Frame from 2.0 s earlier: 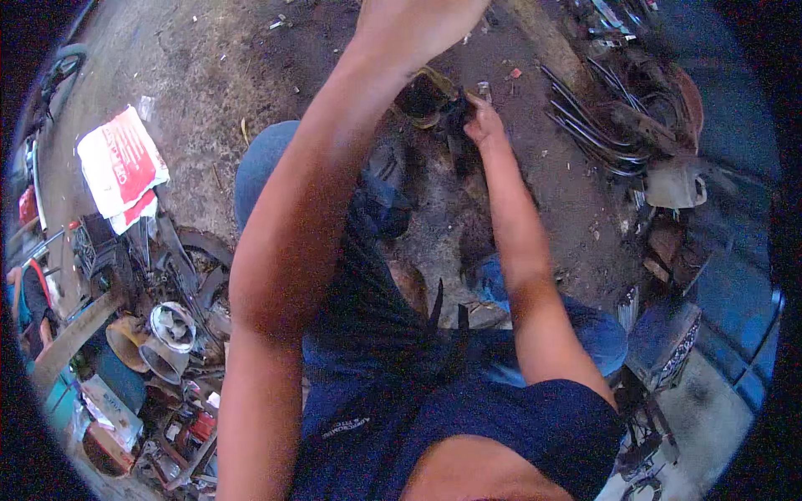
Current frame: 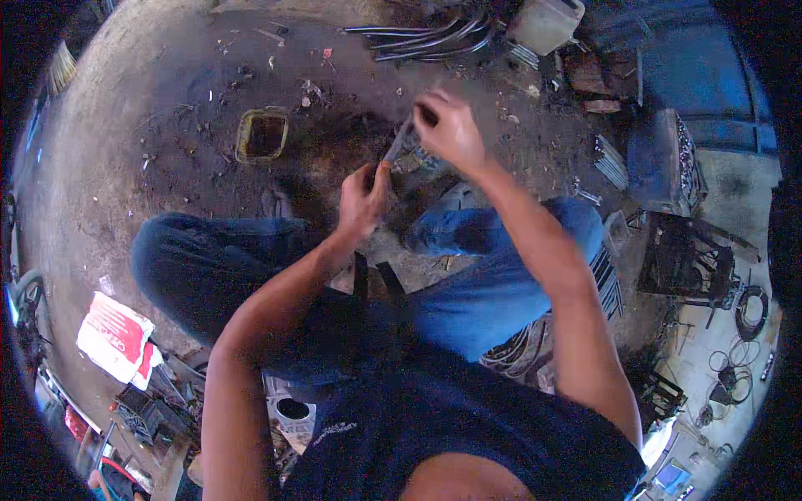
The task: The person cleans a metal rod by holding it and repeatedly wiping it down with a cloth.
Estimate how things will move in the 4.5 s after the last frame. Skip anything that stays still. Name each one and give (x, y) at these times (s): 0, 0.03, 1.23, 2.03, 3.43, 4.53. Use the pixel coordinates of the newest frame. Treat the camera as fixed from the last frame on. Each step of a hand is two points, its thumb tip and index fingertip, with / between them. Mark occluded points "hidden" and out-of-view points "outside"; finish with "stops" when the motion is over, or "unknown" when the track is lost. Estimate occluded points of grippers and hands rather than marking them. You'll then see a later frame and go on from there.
dark cloth rag: (421, 148) (416, 150) (416, 155) (420, 154) (407, 158) (408, 163)
right hand: (419, 109)/(419, 100) (419, 112)/(418, 104) (434, 117)/(433, 110) (438, 110)/(438, 105) (421, 118)/(423, 115) (422, 115)/(425, 113)

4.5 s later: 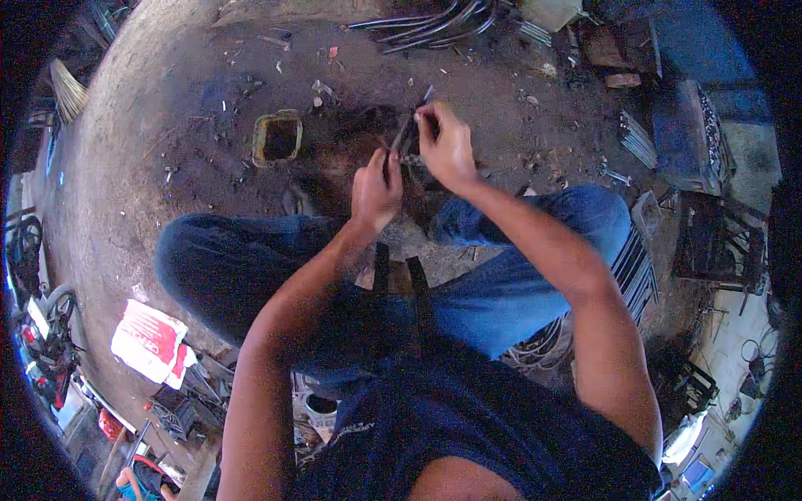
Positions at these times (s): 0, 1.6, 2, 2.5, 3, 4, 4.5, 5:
bent metal rod: (405, 130) (410, 125) (406, 123) (410, 115) (410, 120) (403, 144) (410, 146) (409, 139)
dark cloth rag: (416, 153) (428, 135) (417, 140) (441, 108) (426, 126) (407, 153) (409, 159) (413, 157)
left hand: (399, 153)/(386, 154) (394, 149)/(386, 162) (392, 155)/(384, 164) (395, 148)/(386, 152) (400, 145)/(387, 146) (401, 158)/(395, 163) (407, 159)/(399, 165) (407, 152)/(398, 155)
right hand: (425, 103)/(428, 100) (423, 107)/(412, 98) (419, 116)/(404, 107) (457, 69)/(456, 63) (436, 89)/(428, 77) (407, 127)/(391, 99) (411, 137)/(396, 120) (416, 129)/(402, 113)

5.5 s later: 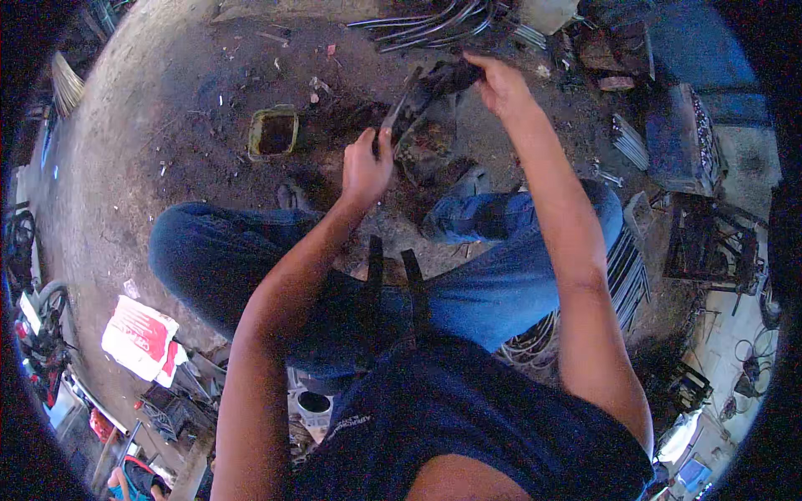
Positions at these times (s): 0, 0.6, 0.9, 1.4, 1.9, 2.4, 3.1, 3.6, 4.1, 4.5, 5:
bent metal rod: (399, 103) (398, 113) (394, 107) (398, 100) (398, 105) (407, 117) (415, 108) (417, 102) (415, 123) (424, 105) (414, 115)
dark cloth rag: (440, 84) (415, 112) (398, 114) (411, 121) (393, 133) (411, 141) (430, 111) (397, 142) (427, 138) (406, 148) (427, 132)
left hand: (388, 130)/(377, 136) (396, 133)/(384, 131) (387, 131)/(378, 135) (387, 125)/(383, 134) (383, 137)/(381, 143) (397, 141)/(392, 149) stops
right hand: (466, 56)/(469, 56) (408, 91)/(415, 82) (397, 105)/(413, 97) (408, 78)/(420, 78) (392, 117)/(406, 120) (412, 112)/(428, 117) (445, 67)/(458, 72) (401, 123)/(405, 117) (433, 89)/(438, 89) (404, 120)/(409, 115) (439, 83)/(445, 83)

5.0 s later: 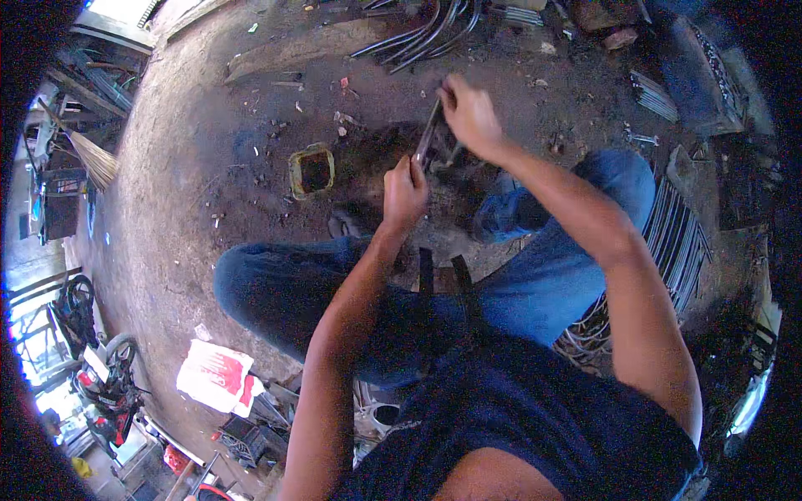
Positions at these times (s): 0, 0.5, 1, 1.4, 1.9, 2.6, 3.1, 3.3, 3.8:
bent metal rod: (429, 128) (422, 123) (411, 120) (416, 120) (412, 113) (433, 129) (435, 125) (425, 132) (435, 136)
dark cloth rag: (445, 140) (438, 132) (406, 152) (436, 138) (424, 150) (447, 129) (454, 124) (432, 133) (450, 143)
left hand: (415, 155)/(415, 166) (411, 152)/(411, 165) (399, 159)/(399, 167) (409, 148)/(412, 159) (403, 150)/(406, 163) (424, 163)/(424, 176) (427, 160)/(426, 170) (418, 163)/(417, 171) (428, 164)/(427, 175)
right hand: (442, 91)/(448, 90) (437, 85)/(448, 89) (409, 136)/(420, 138) (431, 85)/(441, 92) (413, 115)/(426, 113) (440, 81)/(453, 81) (445, 63)/(459, 66) (429, 99)/(446, 101) (442, 90)/(453, 99)

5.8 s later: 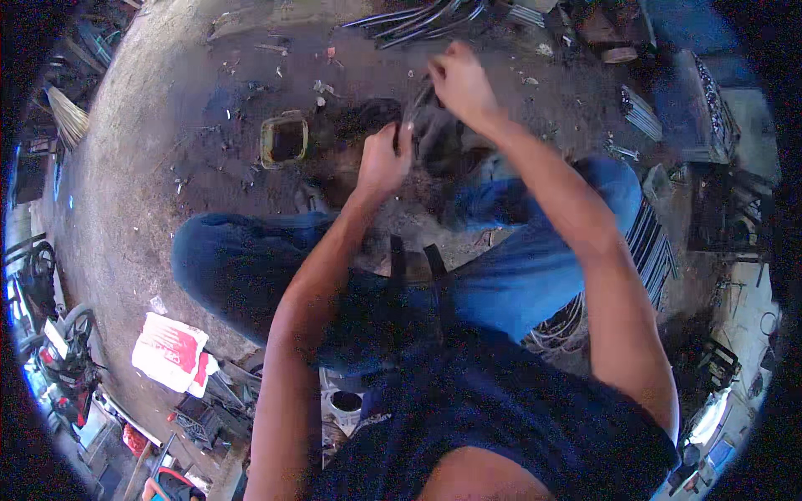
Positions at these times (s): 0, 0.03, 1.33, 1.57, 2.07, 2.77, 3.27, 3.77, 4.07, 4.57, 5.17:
bent metal rod: (416, 100) (421, 100) (414, 112) (434, 106) (397, 105) (398, 90) (403, 92) (405, 95) (396, 92) (400, 95) (400, 100)
dark cloth rag: (435, 128) (442, 124) (406, 123) (462, 107) (402, 122) (410, 110) (403, 127) (414, 117) (399, 130) (409, 122) (407, 136)
left hand: (411, 126)/(401, 137) (410, 127)/(401, 138) (400, 134)/(393, 144) (408, 134)/(397, 148) (386, 126)/(381, 134) (404, 116)/(400, 131) (389, 122)/(388, 137) (391, 122)/(390, 137) (398, 118)/(396, 132) (396, 121)/(396, 137) (397, 125)/(396, 140)
right hand: (426, 76)/(429, 74) (429, 75)/(431, 74) (420, 93)/(415, 85) (466, 45)/(463, 41) (410, 87)/(406, 79) (436, 80)/(435, 80) (407, 101)/(404, 102) (413, 99)/(411, 104) (415, 103)/(414, 107) stops

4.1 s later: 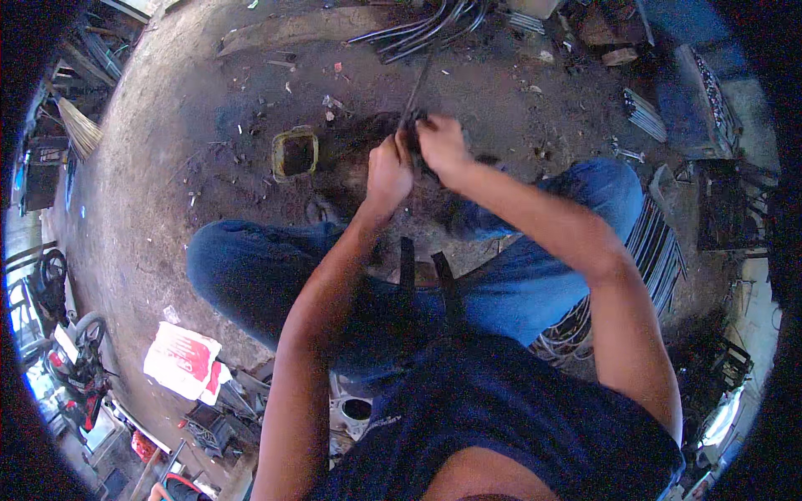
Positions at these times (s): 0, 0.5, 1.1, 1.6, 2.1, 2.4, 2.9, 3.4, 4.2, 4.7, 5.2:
bent metal rod: (411, 103) (415, 106) (416, 110) (414, 109) (420, 119) (433, 112) (431, 102) (433, 102) (434, 105) (428, 101) (445, 107)
dark cloth rag: (415, 139) (424, 132) (422, 145) (438, 137) (436, 146) (452, 141) (451, 133) (448, 131) (448, 131) (447, 133) (468, 108)
left hand: (413, 127)/(411, 142) (412, 130)/(411, 146) (413, 135)/(412, 149) (409, 126)/(409, 140) (409, 133)/(411, 143) (417, 132)/(418, 144) (413, 126)/(413, 142) (417, 130)/(419, 142) (421, 133)/(424, 143) (418, 124)/(417, 126) (429, 131)/(426, 141)
right hand: (430, 113)/(429, 117) (428, 113)/(429, 120) (431, 116)/(431, 122) (426, 99)/(424, 91) (428, 99)/(425, 95) (436, 96)/(438, 95) (450, 71)/(455, 71) (446, 85)/(436, 97) (454, 70)/(448, 83) (434, 83)/(435, 72) (468, 59)/(475, 54)

